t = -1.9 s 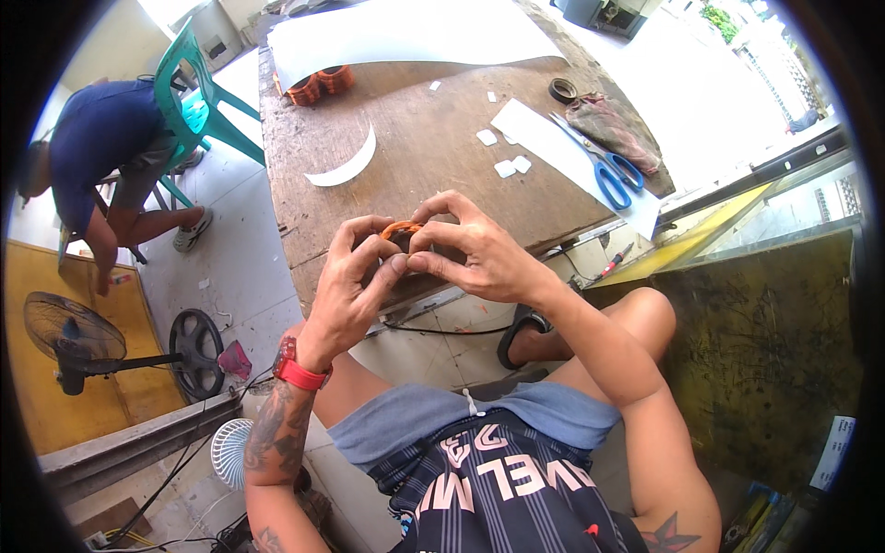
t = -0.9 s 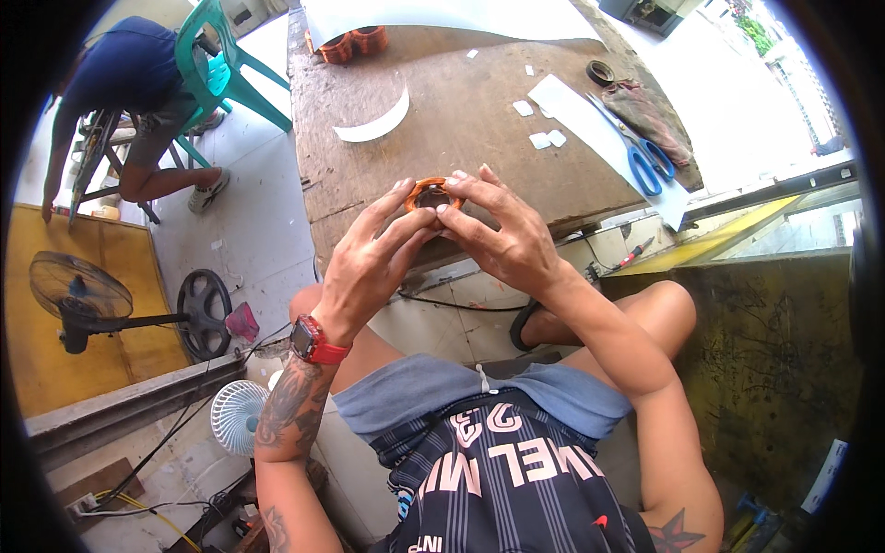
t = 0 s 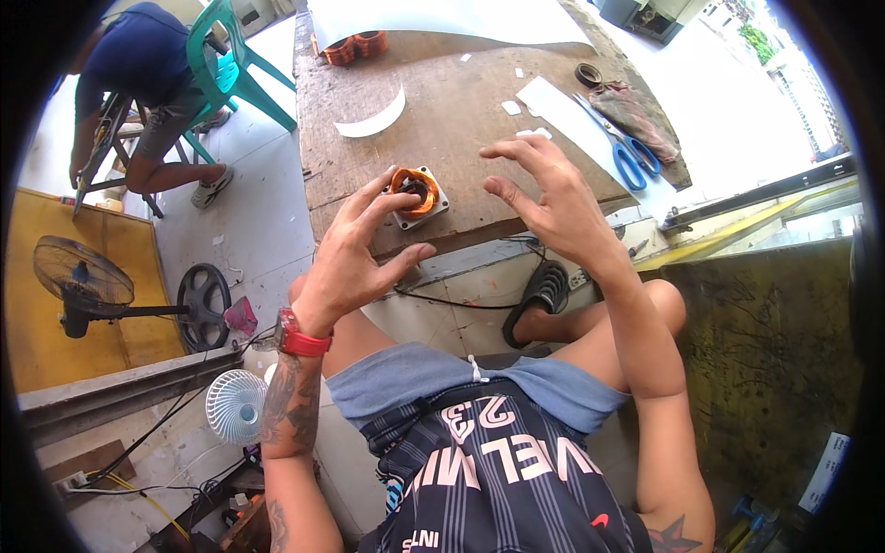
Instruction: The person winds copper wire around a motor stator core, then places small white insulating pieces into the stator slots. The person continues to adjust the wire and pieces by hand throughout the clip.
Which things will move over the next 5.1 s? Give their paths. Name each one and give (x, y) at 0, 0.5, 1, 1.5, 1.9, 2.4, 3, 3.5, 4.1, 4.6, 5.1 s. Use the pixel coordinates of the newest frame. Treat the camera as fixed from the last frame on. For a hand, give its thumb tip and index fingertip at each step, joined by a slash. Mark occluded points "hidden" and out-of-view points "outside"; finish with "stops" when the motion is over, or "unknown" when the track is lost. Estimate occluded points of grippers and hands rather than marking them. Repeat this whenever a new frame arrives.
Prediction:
left hand: (415, 247)/(408, 205) (420, 233)/(403, 170) (421, 232)/(409, 173) (412, 185)/(401, 174) (411, 180)/(403, 171) (423, 228)/(403, 157) (401, 227)/(415, 185) (411, 225)/(411, 211) (408, 236)/(414, 202) (408, 230)/(419, 203) (406, 252)/(380, 156)
right hand: (491, 187)/(483, 171) (443, 212)/(426, 198) (444, 225)/(426, 203) (444, 220)/(422, 207) (441, 215)/(422, 199) (444, 210)/(428, 196) (441, 229)/(429, 172) (432, 226)/(434, 210) (440, 228)/(424, 211) (435, 227)/(428, 205) (474, 202)/(482, 151)

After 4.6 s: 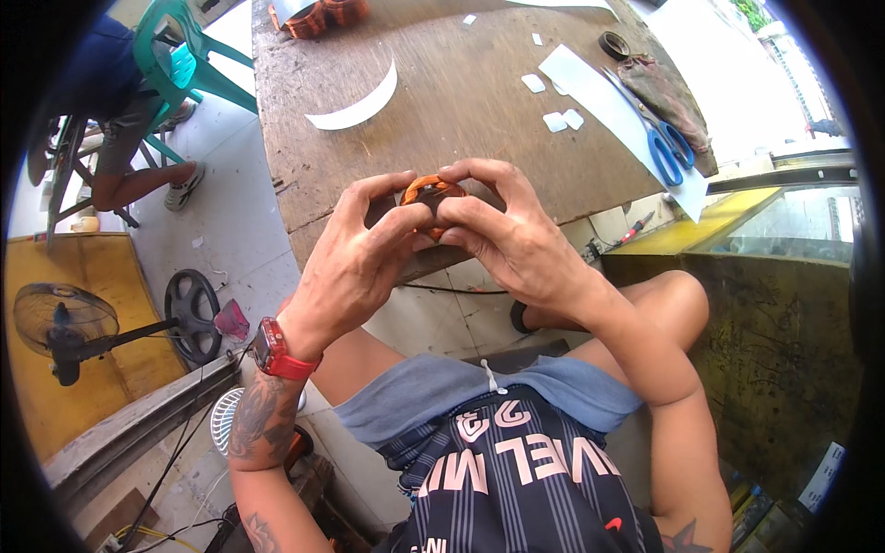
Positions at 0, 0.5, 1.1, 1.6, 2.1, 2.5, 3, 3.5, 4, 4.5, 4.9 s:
square motor stator with copper windings: (433, 206) (436, 211) (427, 208) (426, 203) (429, 208) (433, 206) (436, 212) (420, 198) (435, 187) stops
left hand: (414, 243)/(427, 212) (417, 276)/(375, 159) (422, 202)/(416, 173) (450, 248)/(426, 209) (440, 252)/(429, 212) (450, 265)/(388, 170) (464, 238)/(415, 191) (448, 242)/(434, 118) (485, 102)/(493, 115) (120, 32)/outside (478, 228)/(409, 167)
right hand: (449, 240)/(440, 215) (503, 215)/(514, 148) (446, 196)/(448, 174) (477, 203)/(438, 200) (462, 224)/(442, 217) (477, 248)/(463, 148) (488, 224)/(469, 190) (510, 252)/(493, 234) (543, 168)/(532, 150) (512, 161)/(465, 105) (494, 177)/(463, 138)

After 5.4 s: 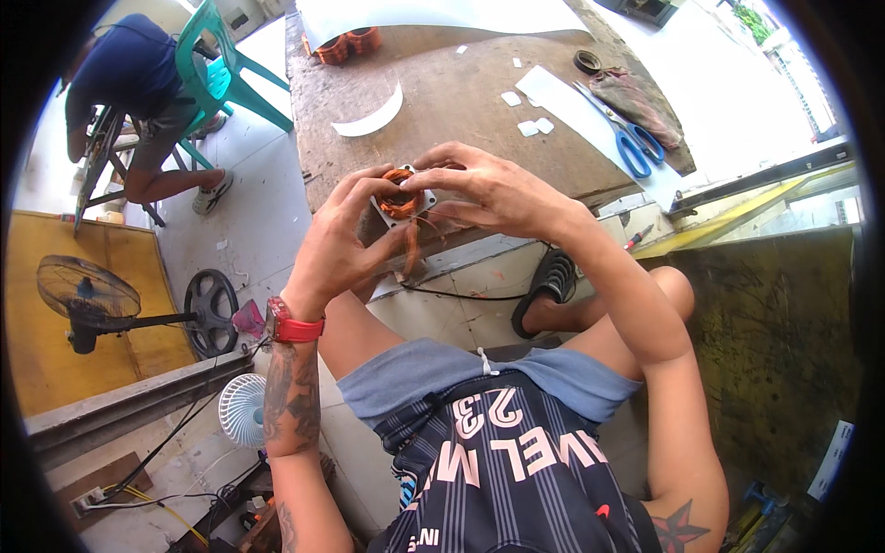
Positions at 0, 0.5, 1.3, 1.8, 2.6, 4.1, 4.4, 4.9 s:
square motor stator with copper windings: (402, 196) (404, 203) (407, 212) (410, 212) (407, 206) (403, 212) (405, 205) (406, 217)
left hand: (402, 228)/(397, 186) (401, 224)/(397, 213) (413, 246)/(399, 203) (331, 152)/(378, 171) (402, 237)/(399, 207) (392, 241)/(395, 222) (392, 238)/(395, 214) (408, 259)/(353, 169)
right hand: (436, 216)/(403, 185) (424, 215)/(412, 196) (425, 216)/(412, 192) (446, 239)/(434, 187) (428, 234)/(413, 196) (436, 226)/(408, 218) (425, 231)/(400, 211) (437, 242)/(425, 181)

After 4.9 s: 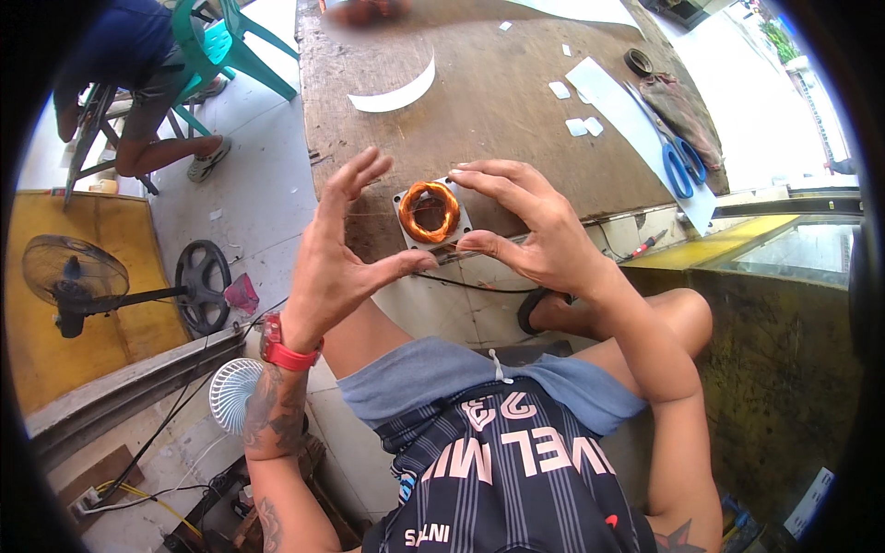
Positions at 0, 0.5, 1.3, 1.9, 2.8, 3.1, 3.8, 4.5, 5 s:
square motor stator with copper windings: (431, 214) (431, 213) (433, 208) (437, 205) (433, 201) (436, 200) (443, 188) (452, 195) (444, 197)
left hand: (430, 264)/(373, 153) (433, 247)/(416, 187) (431, 245)/(412, 205) (492, 211)/(466, 123) (451, 233)/(431, 187) (486, 219)/(457, 155) (364, 220)/(362, 195) (451, 223)/(444, 202) (450, 220)/(435, 184)
right hand: (465, 247)/(459, 175) (455, 232)/(437, 187) (453, 235)/(441, 205) (502, 229)/(490, 148) (533, 178)/(496, 190) (501, 217)/(494, 196) (451, 227)/(440, 149) (481, 221)/(464, 191) (475, 225)/(465, 187)

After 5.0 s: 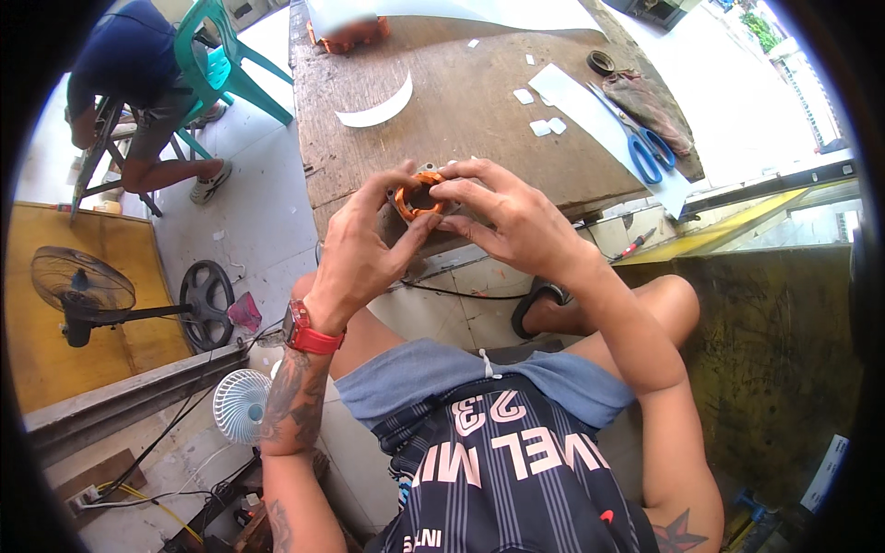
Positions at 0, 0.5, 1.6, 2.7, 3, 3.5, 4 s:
left hand: (428, 219)/(413, 188) (432, 213)/(404, 175) (375, 228)/(348, 191) (418, 213)/(418, 201) (418, 211)/(417, 201) (417, 216)/(420, 185) (417, 218)/(428, 191)
right hand: (450, 221)/(438, 188) (441, 198)/(429, 177) (470, 213)/(461, 180) (438, 215)/(438, 196) (439, 212)/(439, 194) (448, 219)/(440, 191) (445, 216)/(435, 188)

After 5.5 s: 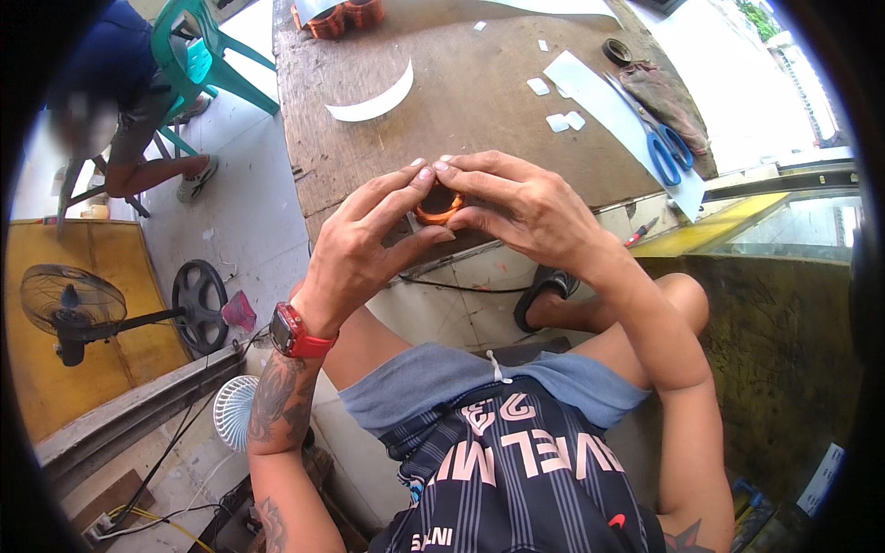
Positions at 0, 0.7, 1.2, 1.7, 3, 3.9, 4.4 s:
left hand: (434, 238)/(429, 177) (412, 223)/(412, 183) (425, 235)/(429, 207) (427, 234)/(410, 156) (432, 230)/(424, 196) (415, 187)/(415, 159) (423, 187)/(437, 163)
right hand: (459, 221)/(439, 171) (456, 219)/(453, 178) (456, 225)/(451, 197) (460, 216)/(464, 163) (461, 215)/(444, 190) (445, 218)/(441, 174) (445, 217)/(451, 193)

